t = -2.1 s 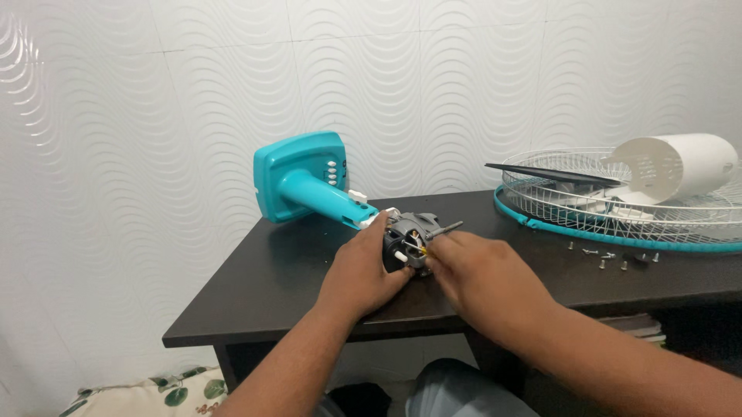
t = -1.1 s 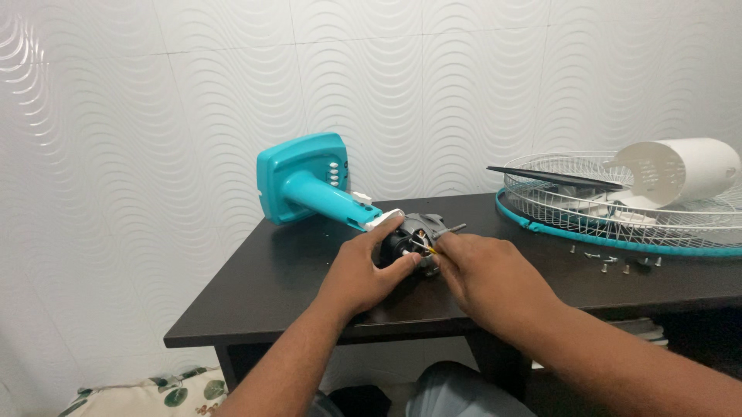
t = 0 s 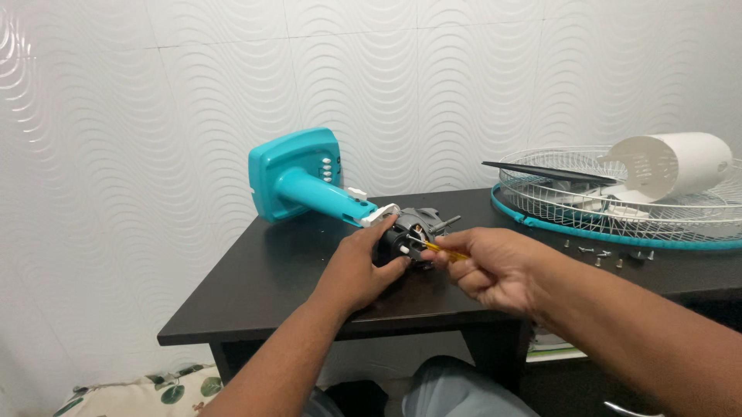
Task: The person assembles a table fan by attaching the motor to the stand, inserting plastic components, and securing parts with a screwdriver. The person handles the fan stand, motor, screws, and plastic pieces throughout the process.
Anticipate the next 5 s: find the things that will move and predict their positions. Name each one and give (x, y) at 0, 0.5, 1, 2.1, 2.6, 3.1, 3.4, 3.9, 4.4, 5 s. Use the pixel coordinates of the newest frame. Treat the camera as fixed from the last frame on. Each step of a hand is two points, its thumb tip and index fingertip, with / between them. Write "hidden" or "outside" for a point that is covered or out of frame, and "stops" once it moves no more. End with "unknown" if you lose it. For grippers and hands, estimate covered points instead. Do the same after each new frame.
yellow screwdriver: (438, 249) (433, 247) (425, 247) (479, 251) (489, 268) stops
small silver screw: hidden hidden hidden hidden hidden hidden hidden (594, 252) (613, 178) (404, 264)
left hand: (404, 263)/(391, 213) (404, 265)/(391, 215) (408, 262)/(391, 213) (413, 250)/(386, 208) (394, 228)/(377, 209) (365, 212)/(358, 204) (361, 213)/(349, 202) (362, 213)/(350, 203) (356, 216)/(361, 227) (362, 249)/(366, 241)
right hand: (440, 237)/(434, 252) (434, 242)/(434, 250) (430, 252)/(436, 249) (481, 259)/(487, 244) (520, 246)/(526, 244) (619, 247)/(622, 250) (612, 251)/(619, 255) (601, 254)/(609, 256) (625, 173)/(627, 181) (415, 266)/(406, 263)

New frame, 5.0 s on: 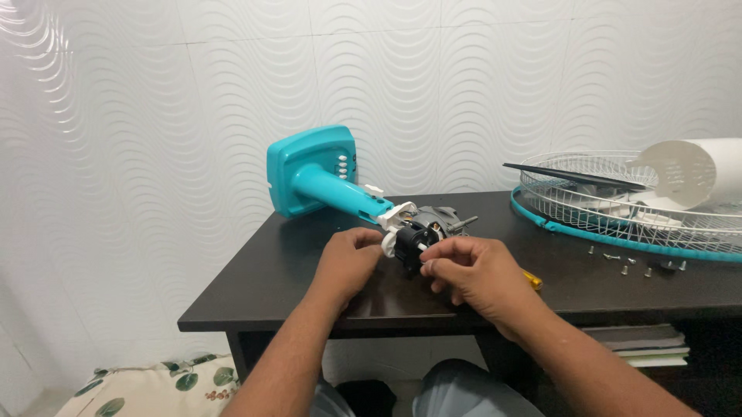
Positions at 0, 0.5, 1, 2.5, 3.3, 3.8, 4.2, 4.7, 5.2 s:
yellow screwdriver: (530, 278) (530, 278) (530, 278) (530, 278) (530, 278) (530, 278) (530, 278) (492, 276) (447, 278)
left hand: (380, 247)/(383, 240) (390, 264)/(395, 244) (392, 258)/(389, 233) (393, 257)/(396, 249) (394, 257)/(396, 248) (393, 257)/(395, 248) (395, 259)/(395, 247) (403, 257)/(393, 243) (404, 257)/(395, 247)
right hand: (433, 265)/(424, 262) (417, 272)/(414, 270) (414, 272)/(414, 268) (411, 267)/(417, 267) (411, 265)/(418, 267) (412, 269)/(417, 268) (416, 255)/(424, 266) (493, 276)/(504, 276) (441, 280)/(450, 280)

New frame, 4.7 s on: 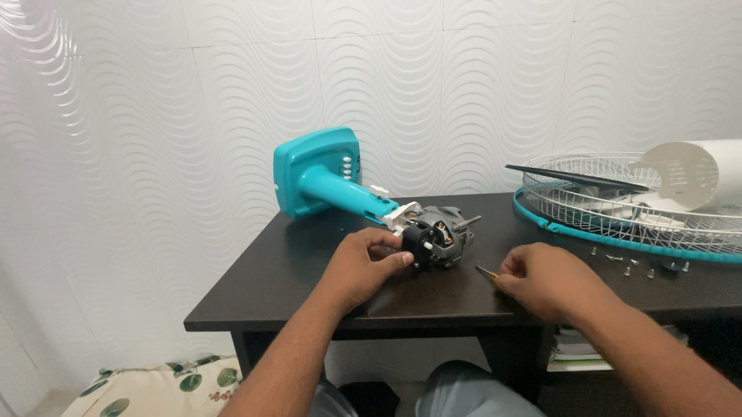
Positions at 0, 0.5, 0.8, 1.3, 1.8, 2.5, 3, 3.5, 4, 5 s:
yellow screwdriver: (496, 278) (454, 280) (457, 282) (459, 282) (454, 282) (450, 281) (455, 280) (453, 287) (463, 282) (450, 277)
left hand: (406, 258)/(397, 244) (408, 258)/(399, 248) (408, 258)/(398, 247) (408, 270)/(410, 215) (396, 265)/(413, 223) (399, 267)/(417, 227) (409, 270)/(424, 225) (403, 268)/(422, 223) (408, 264)/(431, 220) (413, 272)/(436, 222)
right hand: (496, 279)/(507, 278) (445, 281)/(454, 282) (443, 287)/(451, 274) (445, 288)/(450, 267) (443, 289)/(445, 269) (446, 288)/(452, 278) (448, 283)/(459, 277) (450, 292)/(461, 281) (453, 281)/(471, 278) (462, 279)/(468, 300)

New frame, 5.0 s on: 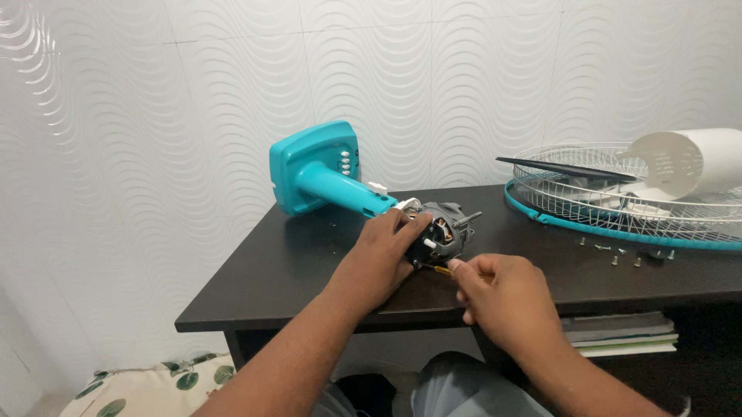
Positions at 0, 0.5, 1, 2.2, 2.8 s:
yellow screwdriver: (444, 270) (451, 277) (443, 277) (439, 279) (459, 263)
right hand: (456, 271)/(462, 292) (448, 284)/(462, 287) (447, 290)/(451, 278) (447, 273)/(439, 292) (467, 254)/(456, 280)

